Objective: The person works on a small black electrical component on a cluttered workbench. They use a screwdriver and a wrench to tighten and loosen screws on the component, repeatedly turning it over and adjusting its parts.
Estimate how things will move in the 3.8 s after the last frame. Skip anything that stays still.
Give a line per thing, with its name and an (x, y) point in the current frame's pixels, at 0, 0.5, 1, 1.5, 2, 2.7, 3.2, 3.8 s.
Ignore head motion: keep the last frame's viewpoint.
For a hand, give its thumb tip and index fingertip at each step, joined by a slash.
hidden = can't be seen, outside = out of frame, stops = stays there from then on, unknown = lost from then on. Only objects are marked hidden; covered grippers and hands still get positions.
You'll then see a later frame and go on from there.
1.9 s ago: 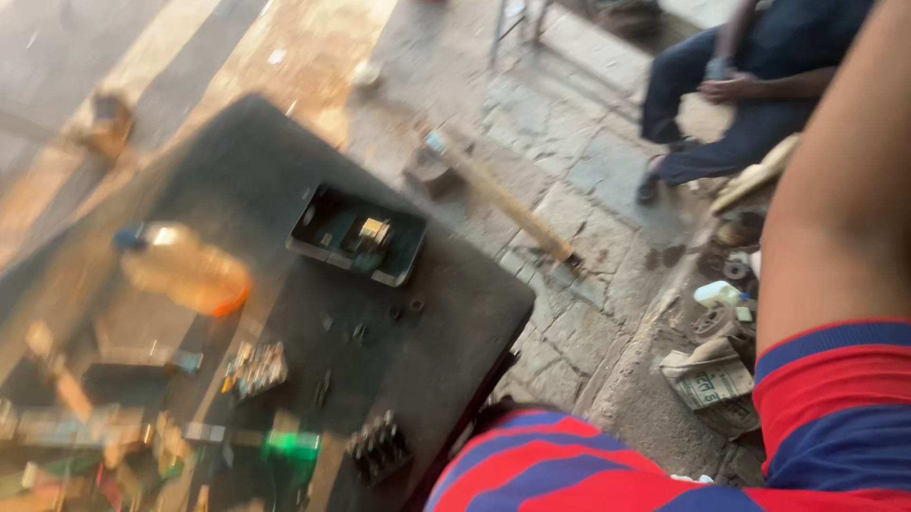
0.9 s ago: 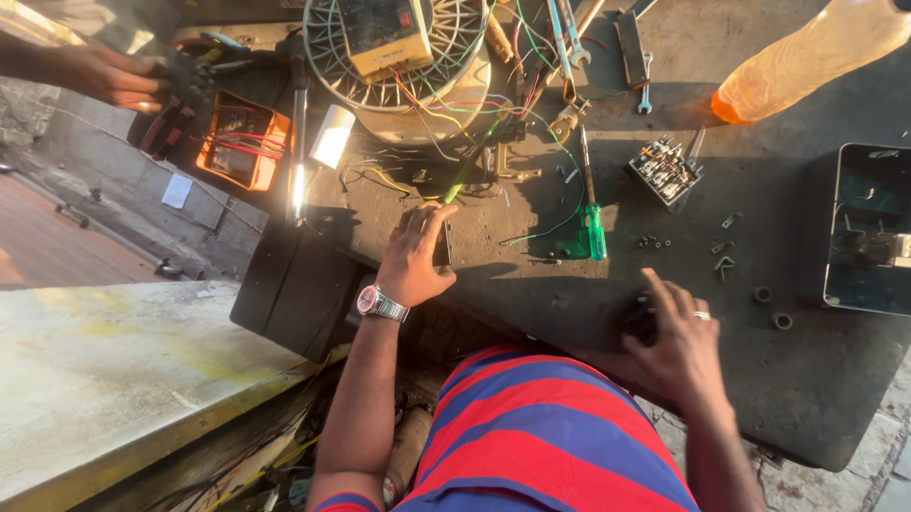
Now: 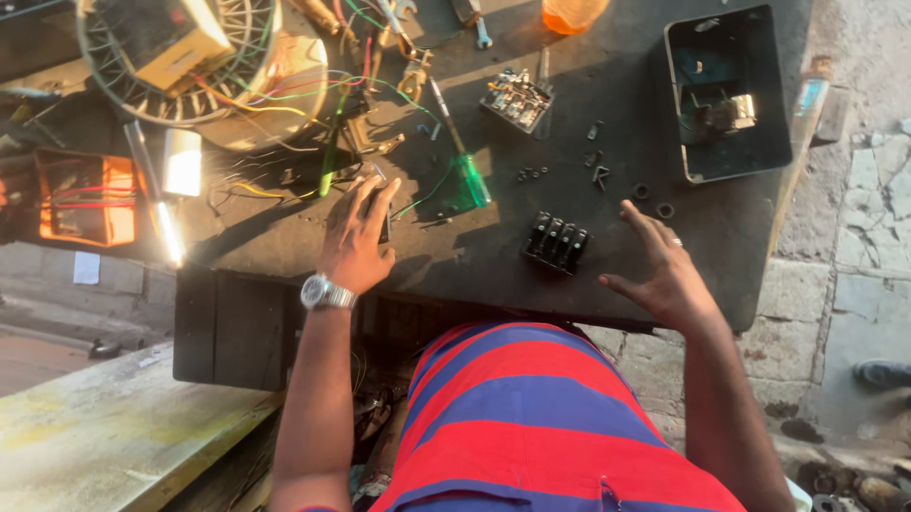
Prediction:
black ribbed terminal block: (555, 243) (576, 250) (585, 254) (584, 254) (592, 269) (621, 305) (607, 299) (576, 280)
left hand: (392, 247)/(397, 180) (577, 284)/(556, 216) (575, 282)/(576, 228) (576, 279)/(579, 228) (578, 292)/(587, 237) (603, 355)/(642, 279) (595, 341)/(653, 284) (570, 311)/(577, 253)
right hand: (602, 282)/(627, 202) (580, 287)/(594, 220) (599, 274)/(588, 243) (609, 275)/(588, 244) (636, 283)/(627, 264) (625, 291)/(616, 276) (620, 304)/(589, 295) (613, 262)/(605, 256)

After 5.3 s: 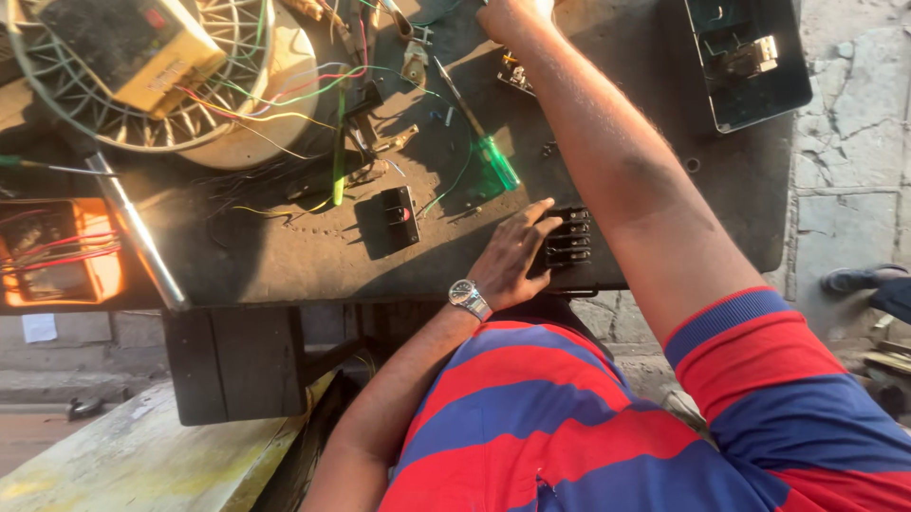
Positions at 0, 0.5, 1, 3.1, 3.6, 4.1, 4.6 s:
green-handled screwdriver: (477, 128) (477, 128) (477, 128) (163, 291) hidden hidden hidden
small silver wrench: hidden hidden hidden (620, 168) (613, 243) (615, 248) (620, 252)
left hand: (561, 268)/(575, 202) (563, 265)/(575, 199) (569, 272)/(595, 223) (127, 293)/(124, 294) (85, 276)/(73, 254) (576, 283)/(571, 246) (571, 280)/(578, 245)

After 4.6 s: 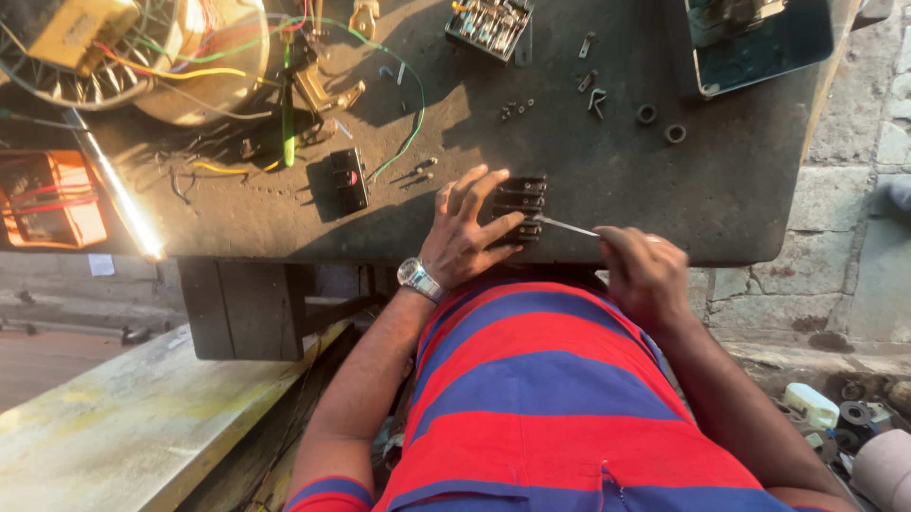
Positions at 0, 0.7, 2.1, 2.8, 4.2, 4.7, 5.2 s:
black ribbed terminal block: (518, 208) (519, 208) (518, 209) (519, 208) (469, 206) (307, 251) (149, 322)
small silver wrench: (571, 228) (574, 237) (549, 225) (576, 223) (597, 175) (593, 187) (593, 187)
left hand: (521, 255)/(527, 217) (519, 245)/(532, 216) (519, 240)/(517, 200) (516, 242)/(535, 209) (453, 213)/(466, 184) (259, 269)/(301, 224) (125, 344)/(140, 320)
right hand: (599, 240)/(600, 230) (601, 241)/(599, 231) (589, 246)/(569, 226) (599, 243)/(592, 225) (619, 181)/(640, 165) (374, 147)/(376, 130) unknown

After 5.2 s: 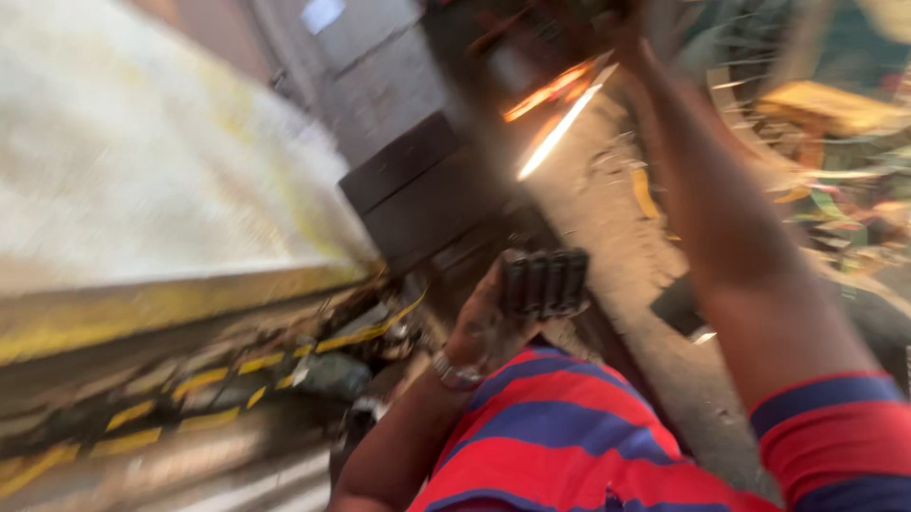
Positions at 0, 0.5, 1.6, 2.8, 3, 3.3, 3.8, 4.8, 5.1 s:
black ribbed terminal block: (544, 282) (531, 273) outside outside outside outside outside outside outside
left hand: (492, 258)/(529, 264) (484, 248)/(526, 243) outside outside outside outside outside outside outside

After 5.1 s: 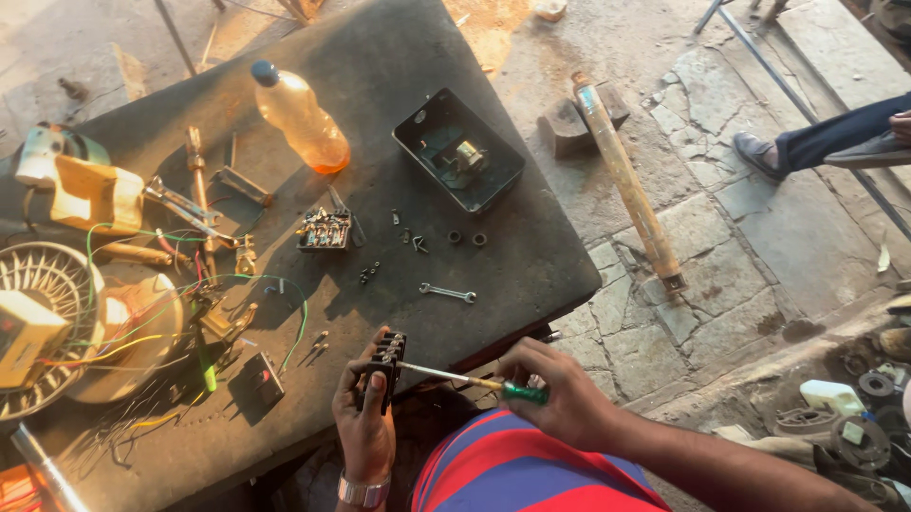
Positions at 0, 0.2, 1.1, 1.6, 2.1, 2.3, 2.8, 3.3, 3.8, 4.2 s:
black ribbed terminal block: (384, 370) (387, 366) (377, 357) (367, 366) (356, 371) (339, 380) (237, 434) (296, 399) (364, 377) (395, 348)
green-handled screwdriver: (474, 380) (477, 378) (463, 381) (440, 380) (438, 389) (435, 396) (354, 321) (339, 309) stops
small bent metal contact: (420, 243) (420, 243) (420, 243) (420, 243) (420, 243) (420, 243) (420, 243) (415, 247) (439, 260) (444, 298)
left hand: (377, 373)/(380, 367) (380, 371)/(382, 362) (362, 365)/(368, 353) (320, 369)/(359, 342) (342, 382)/(347, 373) (332, 399)/(334, 387) (208, 457)/(227, 418) (277, 412)/(290, 379) (323, 388)/(355, 360) (348, 358)/(376, 333)
right hand: (505, 401)/(503, 379) (508, 393)/(506, 370) (492, 386)/(477, 381) (474, 406)/(463, 382) (475, 410)/(460, 390) (467, 389)/(449, 393) (384, 337)/(371, 320) (414, 254)/(410, 240) (430, 259)/(424, 251) (448, 307)/(441, 300)

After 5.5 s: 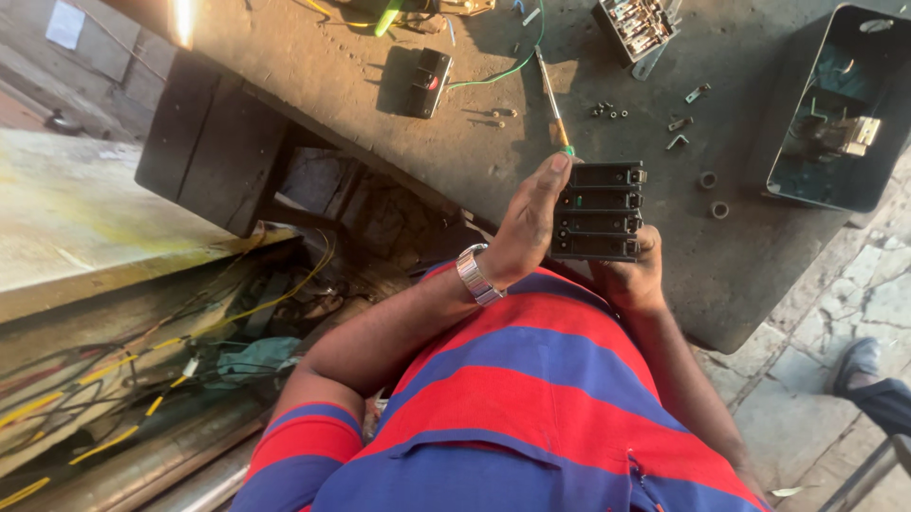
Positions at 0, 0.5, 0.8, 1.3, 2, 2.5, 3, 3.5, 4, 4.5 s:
left hand: (556, 157)/(583, 189) (557, 164)/(583, 176) (556, 162)/(579, 172) (558, 165)/(575, 169) (556, 166)/(575, 173) (543, 154)/(569, 178) (547, 158)/(563, 182) (553, 165)/(568, 189) (551, 173)/(566, 191) (555, 176)/(566, 197)
right hand: (600, 258)/(595, 243) (595, 250)/(596, 242) (592, 255)/(594, 226) (594, 248)/(588, 213) (594, 244)/(582, 210) (590, 248)/(583, 211) (583, 249)/(576, 207) stops

